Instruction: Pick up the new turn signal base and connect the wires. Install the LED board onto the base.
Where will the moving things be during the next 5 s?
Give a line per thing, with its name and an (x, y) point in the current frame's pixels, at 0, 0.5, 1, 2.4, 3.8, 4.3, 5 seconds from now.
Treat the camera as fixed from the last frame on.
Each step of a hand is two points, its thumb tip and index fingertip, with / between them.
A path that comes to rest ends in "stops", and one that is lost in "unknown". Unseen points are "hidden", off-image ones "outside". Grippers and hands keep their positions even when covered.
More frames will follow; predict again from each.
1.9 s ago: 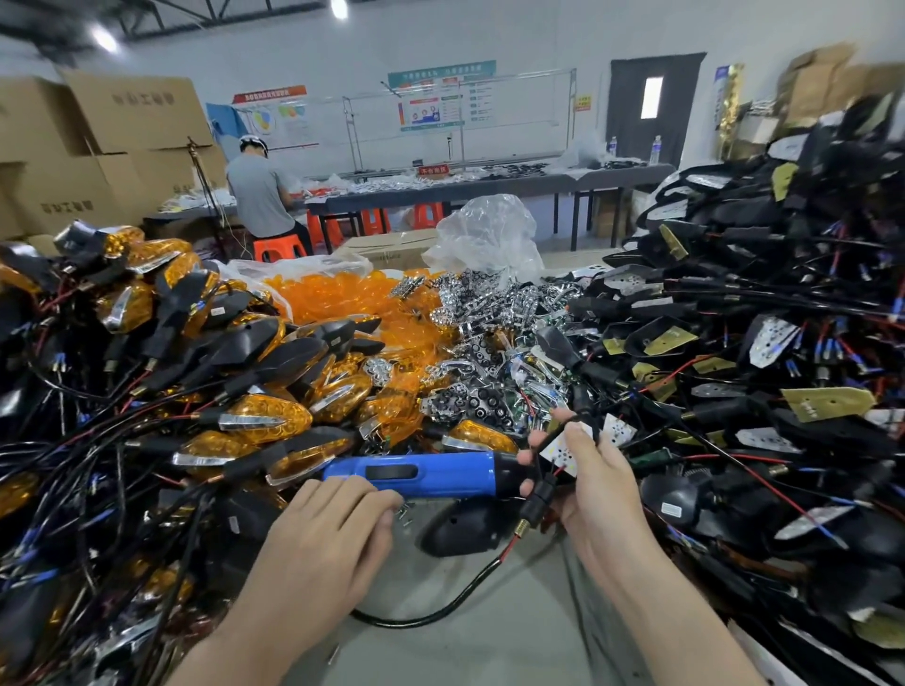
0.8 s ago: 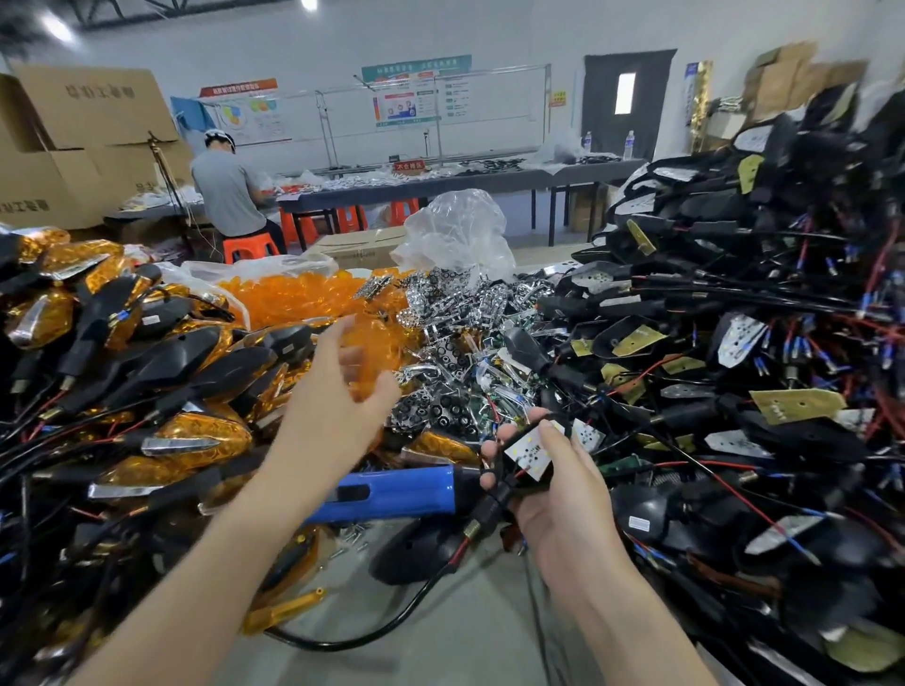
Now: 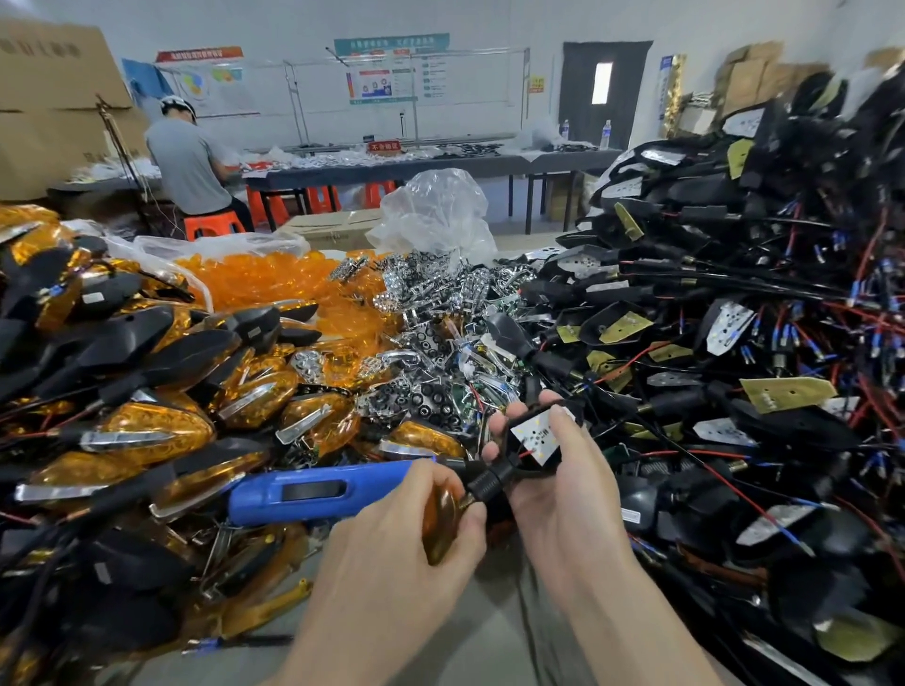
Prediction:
black turn signal base with LED board and cable: (534, 438) (524, 434) (520, 435) (528, 434) (554, 437) (549, 431) (531, 426)
orange lens: (438, 521) (415, 504) (367, 455) (398, 457) (501, 622) stops
left hand: (493, 523)/(459, 504) (458, 495)/(442, 487) (409, 461)/(395, 409) (439, 474)/(430, 416) (401, 392)/(399, 357) (328, 379)/(341, 360) (366, 404)/(368, 366)

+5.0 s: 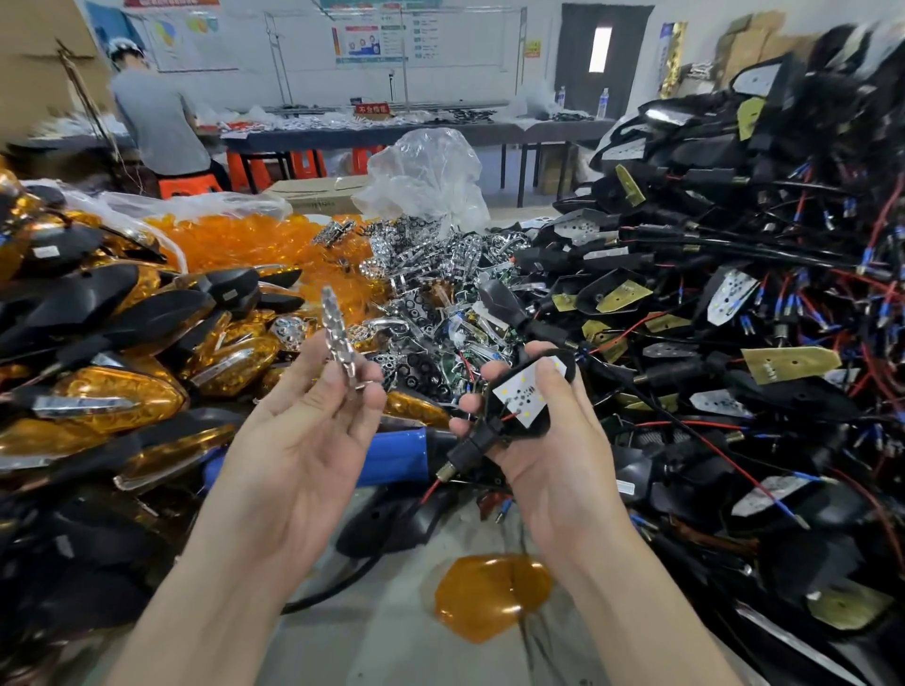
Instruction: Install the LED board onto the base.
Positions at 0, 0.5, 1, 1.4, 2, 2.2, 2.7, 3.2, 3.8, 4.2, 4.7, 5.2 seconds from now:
black turn signal base with LED board and cable: (525, 395) (523, 396) (513, 402) (511, 403) (506, 404) (512, 407) (517, 407) (526, 401) (511, 394) (520, 386) (513, 396) (508, 399)
chrome reflector insert: (339, 337) (349, 341) (471, 479) (467, 480) (432, 454) (370, 407) (379, 383) (441, 407) (469, 413) (493, 401) (492, 394) (514, 389)
left hand: (348, 369)/(351, 329) (337, 340)/(373, 374) (478, 476)/(496, 403) (471, 480)/(500, 406) (483, 439)/(475, 412) (413, 375)/(413, 387) (373, 364)/(410, 373) (498, 447)/(467, 384) (500, 448)/(497, 375) (496, 418)/(474, 362) (501, 422)/(473, 358) (497, 430)/(492, 361)
right hand: (537, 357)/(516, 351) (535, 360)/(516, 353) (516, 370)/(503, 361) (510, 371)/(499, 365) (511, 370)/(496, 364) (521, 371)/(503, 365) (525, 373)/(509, 366) (534, 368)/(517, 360) (511, 375)/(489, 362) (504, 380)/(489, 365) (505, 379)/(480, 365) (479, 385)/(483, 369)

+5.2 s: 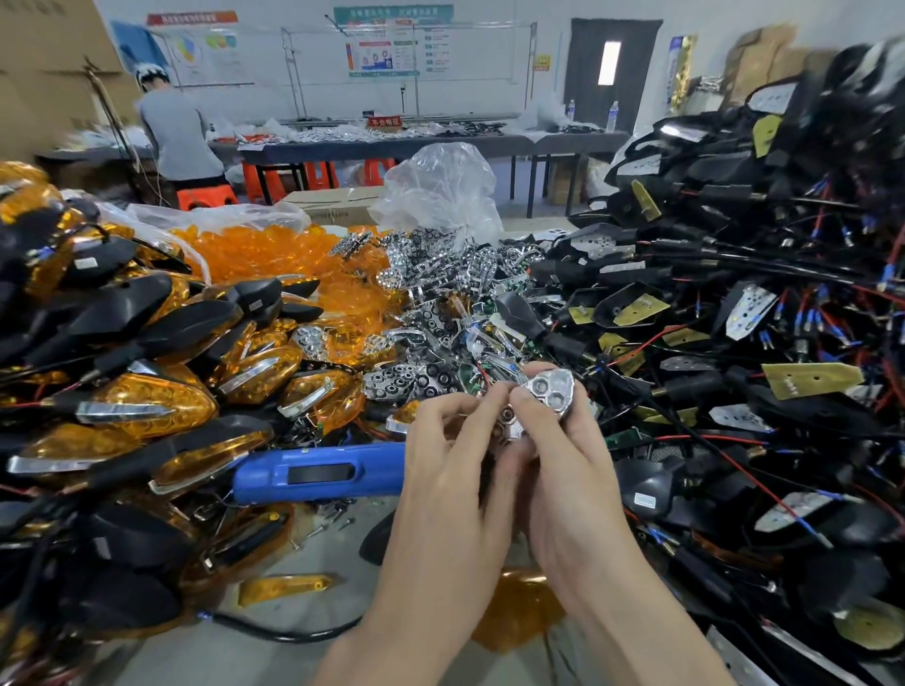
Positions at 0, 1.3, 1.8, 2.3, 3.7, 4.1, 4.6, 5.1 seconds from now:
black turn signal base with LED board and cable: (530, 410) (539, 409) (587, 398) (594, 396) (515, 426) stops
chrome reflector insert: (537, 400) (545, 401) (597, 390) (606, 386) (515, 422) stops
left hand: (522, 441)/(516, 373) (518, 442)/(519, 406) (513, 467)/(514, 466) (503, 474)/(523, 485) (513, 447)/(509, 486) (512, 444)/(520, 469) (506, 445)/(516, 447) (508, 442)/(525, 451)
right hand: (502, 396)/(507, 380) (512, 388)/(524, 357) (572, 367)/(579, 338) (582, 368)/(592, 330) (478, 416)/(488, 384) (510, 389)/(483, 369) (509, 391)/(484, 365) (521, 369)/(489, 366)

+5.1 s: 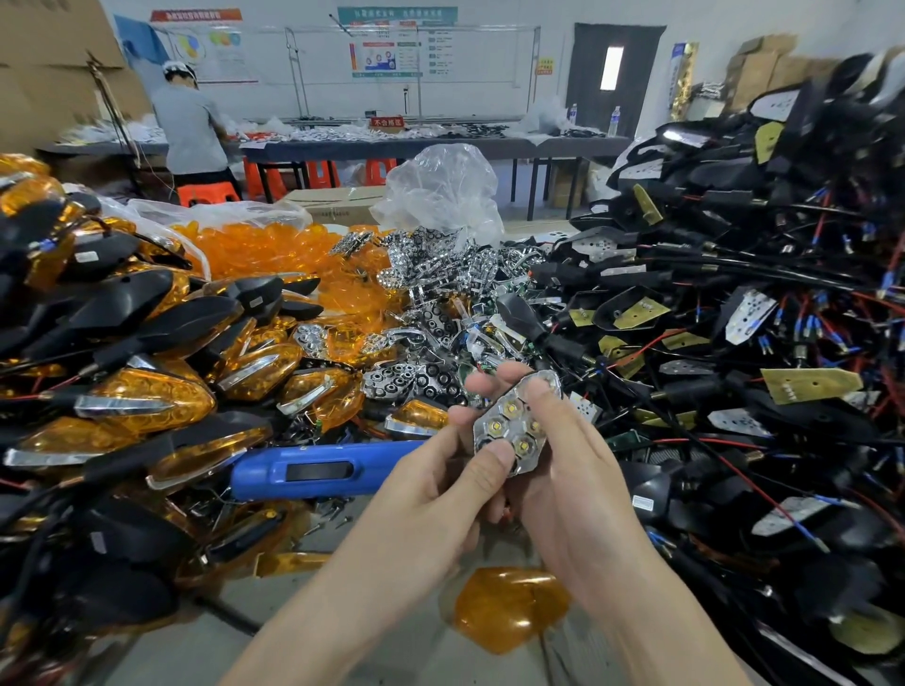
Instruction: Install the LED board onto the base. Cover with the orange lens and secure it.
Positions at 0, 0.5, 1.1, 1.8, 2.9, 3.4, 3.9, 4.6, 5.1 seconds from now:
black turn signal base with LED board and cable: (515, 430) (513, 436) (491, 441) (514, 451) (498, 455) (518, 451) (557, 450) (569, 439) (555, 443)
orange lens: (509, 607) (509, 607) (509, 607) (509, 607) (509, 607) (509, 607) (532, 619) (473, 440) (476, 442)
chrome reflector insert: (515, 424) (512, 432) (488, 437) (506, 442) (494, 450) (516, 445) (564, 439) (561, 424) (543, 429)
left hand: (509, 443)/(525, 452) (513, 444)/(522, 471) (502, 446)/(519, 449) (502, 429)/(515, 498) (507, 462)/(517, 479) (504, 448)/(507, 451) (545, 656)/(542, 592) (510, 471)/(477, 415) (507, 481)/(488, 429)
right hand: (523, 370)/(491, 366) (533, 374)/(489, 395) (503, 391)/(468, 410) (565, 365)/(477, 399) (519, 394)/(487, 425) (505, 393)/(491, 406) (560, 384)/(562, 380) (593, 358)/(544, 365) (564, 358)/(520, 369)

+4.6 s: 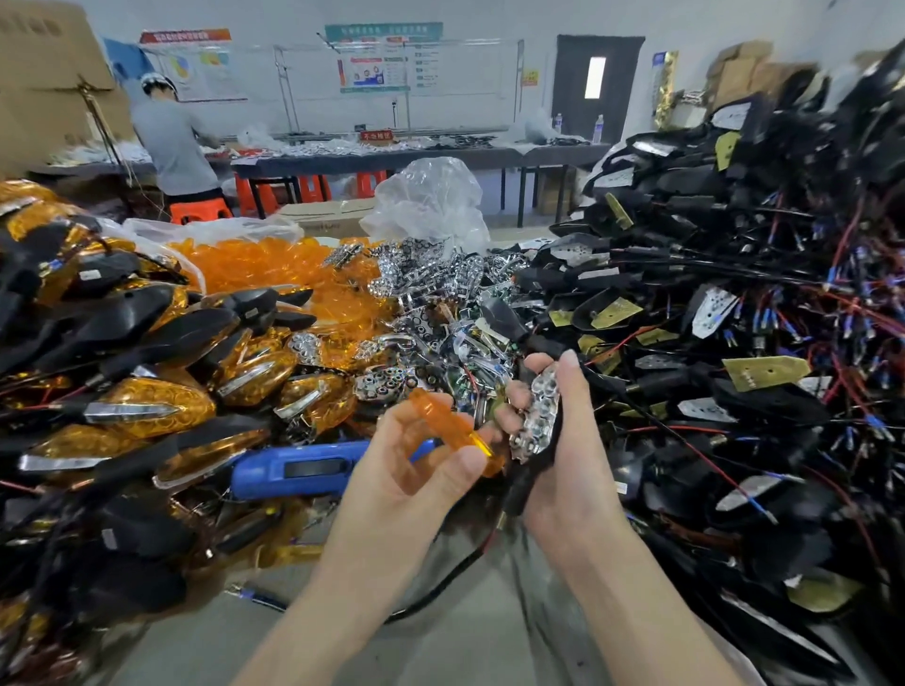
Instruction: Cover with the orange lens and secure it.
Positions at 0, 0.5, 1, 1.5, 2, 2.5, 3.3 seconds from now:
black turn signal base with LED board and cable: (543, 427) (529, 431) (512, 444) (507, 442) (507, 441) (501, 449) (502, 454)
orange lens: (455, 431) (458, 433) (469, 427) (489, 423) (489, 424) (488, 430) (494, 435)
chrome reflector insert: (536, 414) (518, 419) (504, 428) hidden hidden hidden hidden
left hand: (486, 455)/(459, 409) (485, 465)/(469, 421) (497, 458)/(492, 414) (503, 465)/(497, 414) (506, 470)/(494, 421) (483, 451)/(490, 424) (472, 445)/(504, 465)
right hand: (562, 353)/(520, 361) (535, 353)/(496, 365) (514, 371)/(466, 378) (518, 370)/(457, 377) (520, 369)/(459, 384) (520, 364)/(464, 383) (494, 369)/(466, 385)

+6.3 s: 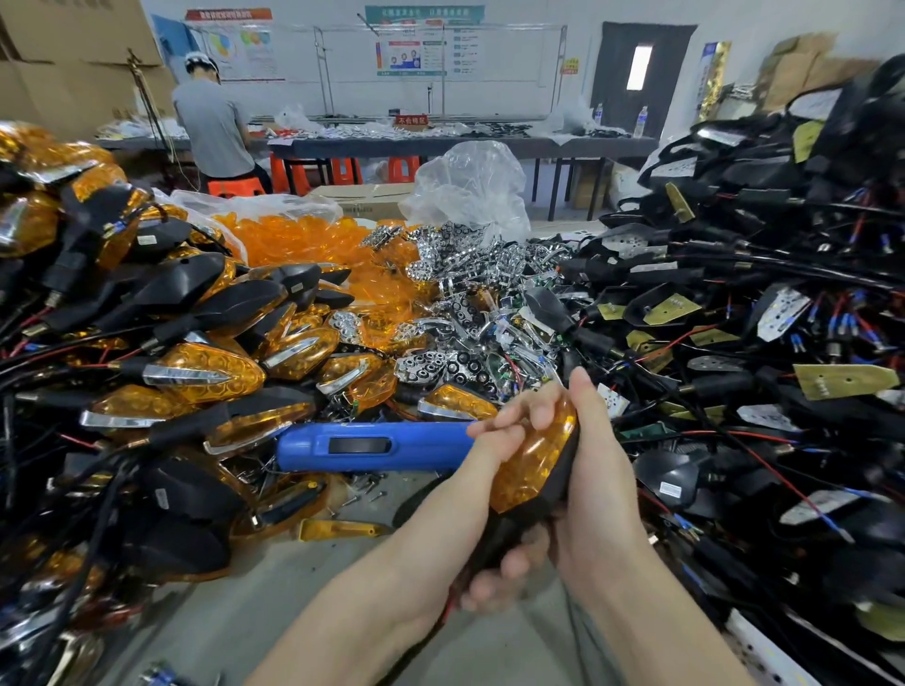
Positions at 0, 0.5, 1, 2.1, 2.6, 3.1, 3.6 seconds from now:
black turn signal base with LED board and cable: (549, 472) (562, 483) (567, 468) (561, 433) (584, 428) stops
orange lens: (534, 453) (552, 465) (557, 448) (566, 419) (590, 414) stops
right hand: (571, 365)/(542, 435) (578, 393)/(554, 449) (581, 367)/(562, 424) (544, 363)/(539, 378) (578, 371)/(583, 366) (570, 366)/(576, 369) (573, 365)/(575, 370)

